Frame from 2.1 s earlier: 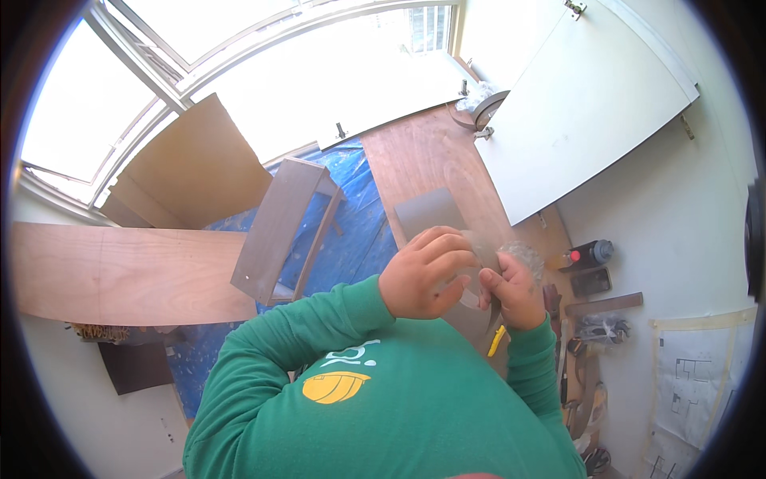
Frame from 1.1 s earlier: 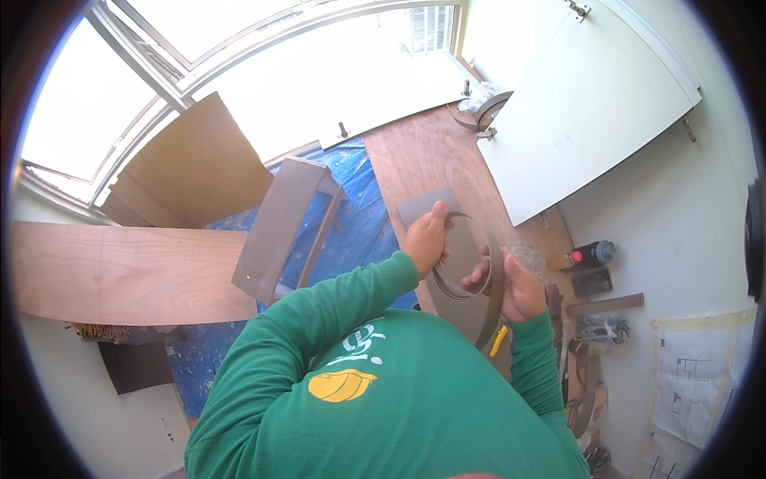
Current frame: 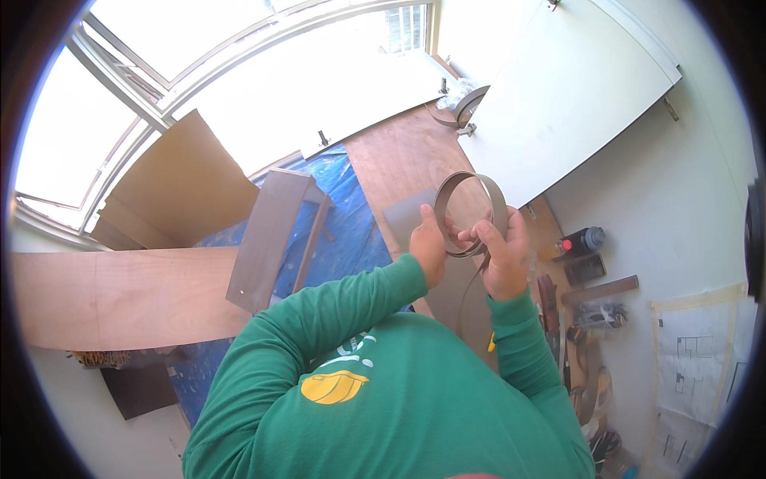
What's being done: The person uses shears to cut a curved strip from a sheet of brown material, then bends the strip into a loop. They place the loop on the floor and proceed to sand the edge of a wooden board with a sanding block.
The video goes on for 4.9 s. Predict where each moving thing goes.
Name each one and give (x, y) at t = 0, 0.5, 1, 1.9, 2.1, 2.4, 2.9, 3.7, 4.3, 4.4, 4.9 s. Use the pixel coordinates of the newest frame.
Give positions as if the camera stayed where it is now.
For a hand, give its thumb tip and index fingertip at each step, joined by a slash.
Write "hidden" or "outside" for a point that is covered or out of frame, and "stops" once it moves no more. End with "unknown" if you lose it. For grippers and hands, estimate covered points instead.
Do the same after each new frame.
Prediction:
narrow brown edge banding strip coil: (470, 213) (454, 205) (492, 191) (465, 219) (483, 209) (490, 205) (440, 236) (476, 245) (470, 258) (469, 258) (471, 249)
left hand: (423, 206)/(451, 222) (403, 199)/(433, 208) (491, 263)/(486, 219) (484, 267)/(486, 269) (489, 265)/(491, 249) (493, 251)/(491, 236) (429, 184)/(440, 195) (435, 225)/(430, 224) (471, 248)/(453, 220) (472, 247)/(454, 222) (455, 199)/(449, 203)
right hand: (483, 223)/(486, 213) (460, 216)/(470, 204) (492, 192)/(501, 186) (480, 228)/(470, 229) (488, 220)/(478, 219) (490, 218)/(481, 210) (439, 269)/(455, 239) (502, 258)/(494, 256) (505, 268)/(487, 249) (505, 269)/(490, 249) (515, 245)/(500, 225)

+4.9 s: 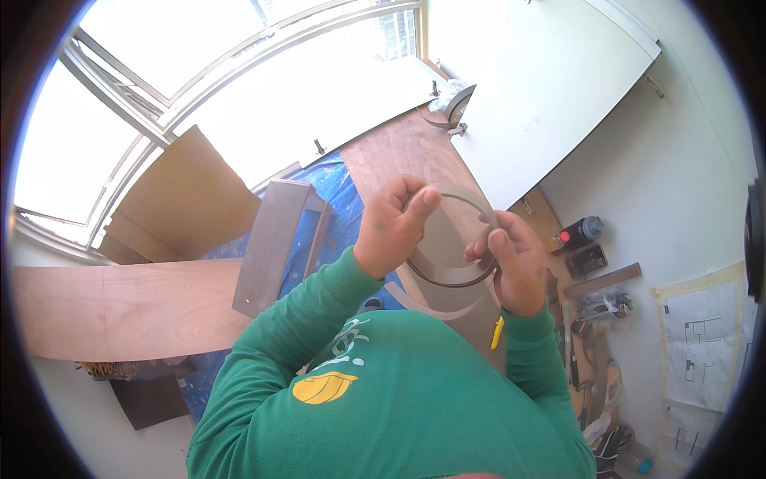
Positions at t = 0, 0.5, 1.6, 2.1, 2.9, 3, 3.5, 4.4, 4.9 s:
narrow brown edge banding strip coil: (452, 239) (458, 195) (474, 222) (459, 277) (455, 193) (440, 161) (418, 79) (454, 100) (454, 94)
left hand: (431, 191)/(430, 197) (397, 174)/(424, 191) (420, 210)/(426, 193) (436, 251)/(438, 241) (432, 237)/(432, 234) (424, 206)/(425, 203) (413, 102)/(410, 104) (440, 121)/(444, 122) (425, 117)/(438, 113)
right hand: (495, 232)/(481, 215) (486, 205)/(477, 199) (487, 213)/(482, 224) (454, 256)/(444, 265) (454, 238)/(459, 230) (466, 226)/(474, 219) (438, 330)/(440, 337) (397, 346)/(394, 356) (392, 343)/(389, 354)

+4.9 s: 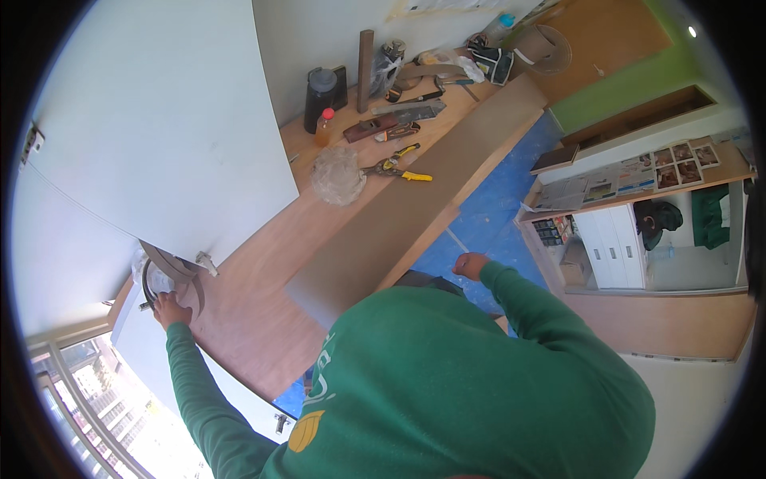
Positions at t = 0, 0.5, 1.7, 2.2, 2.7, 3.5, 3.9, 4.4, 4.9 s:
narrow brown edge banding strip coil: (156, 280) (170, 303) stops
left hand: (185, 312)/(173, 295) (181, 330)/(177, 329) (373, 352)/(372, 356) (385, 339)/(375, 339) (388, 329)/(393, 337) (399, 321)/(400, 329) (408, 323)/(406, 326) (416, 327)/(412, 327) (405, 321)/(406, 331)
right hand: (452, 271)/(459, 270) (449, 267)/(455, 266) (467, 211)/(468, 211) (468, 204)/(469, 204) (475, 182)/(476, 184) (478, 189)/(481, 193) (476, 184)/(477, 184) (481, 189)/(478, 186) (479, 193)/(481, 195)

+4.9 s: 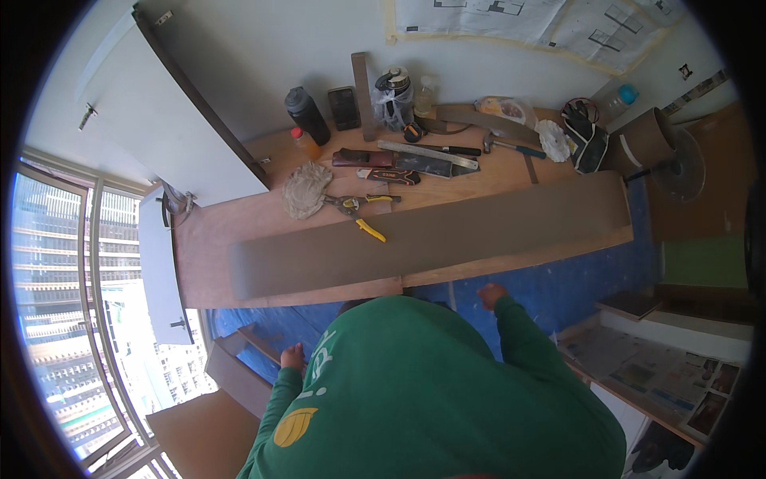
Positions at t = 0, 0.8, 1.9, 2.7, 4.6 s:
long wide brown laminate sheet: (431, 237) (431, 237) (423, 240) (420, 228) (404, 71)
left hand: (300, 343)/(300, 352) (297, 340)/(296, 347) (305, 347)/(306, 357) (324, 312)/(307, 293) (228, 303)/(227, 296)
right hand: (474, 293)/(480, 295) (475, 287)/(480, 294) (535, 229)/(529, 237) (573, 186)/(571, 193) (688, 60)/(665, 57)

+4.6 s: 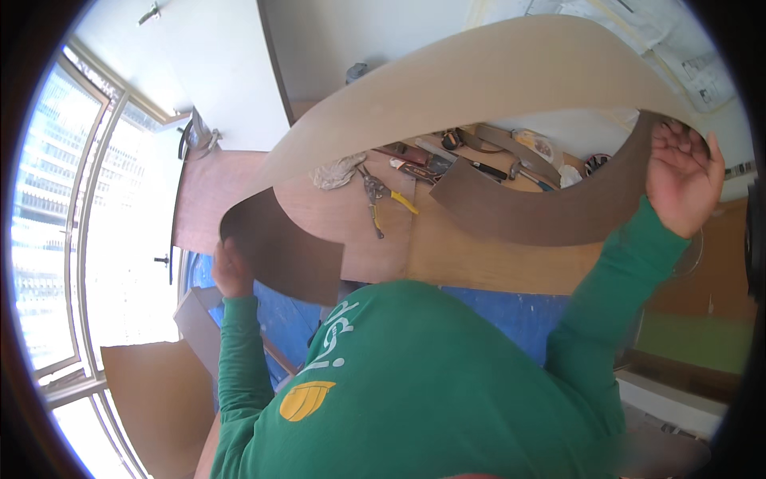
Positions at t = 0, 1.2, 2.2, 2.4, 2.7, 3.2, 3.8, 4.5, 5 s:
long wide brown laminate sheet: (479, 78) (392, 163) (359, 114) (305, 139) (229, 238) (185, 319) (165, 359) (201, 398) (212, 380)
left hand: (234, 242)/(234, 236) (308, 205)/(329, 195) (339, 199)/(330, 201) (318, 212)/(318, 212) (283, 264)/(287, 263) (262, 314)/(269, 312) (236, 369)/(244, 364) (258, 405)/(265, 400) (267, 397)/(276, 394)
right hand: (711, 140)/(694, 134) outside/(592, 5) unknown

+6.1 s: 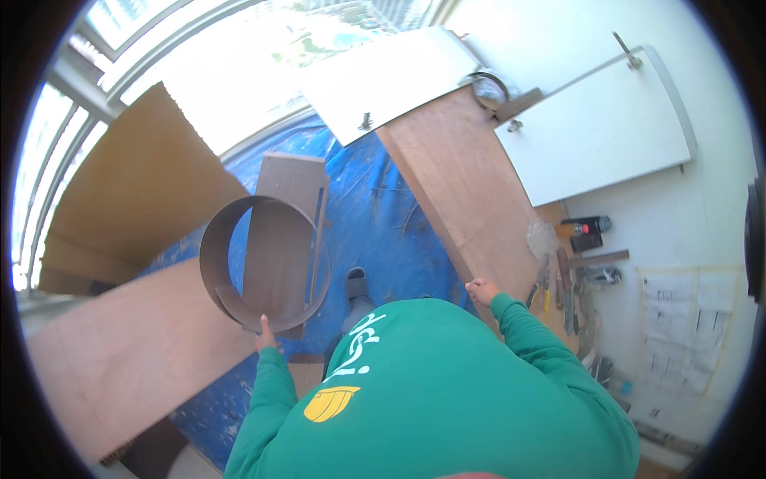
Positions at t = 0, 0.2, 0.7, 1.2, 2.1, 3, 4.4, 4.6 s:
long wide brown laminate sheet: (264, 263) (257, 261) (252, 251) stops
left hand: (263, 315)/(264, 333) (240, 318)/(235, 334) (233, 260)/(232, 265) (334, 270)/(336, 271) (399, 307)/(416, 295) (357, 263)/(356, 262) (297, 95)/(288, 92) (299, 88)/(290, 82)
right hand: (465, 285)/(467, 292) (467, 297)/(469, 305) (467, 342)/(467, 350) (481, 331)/(480, 336) (471, 332)/(470, 340) (480, 321)/(478, 329) (468, 303)/(469, 312) (465, 295)/(464, 305)

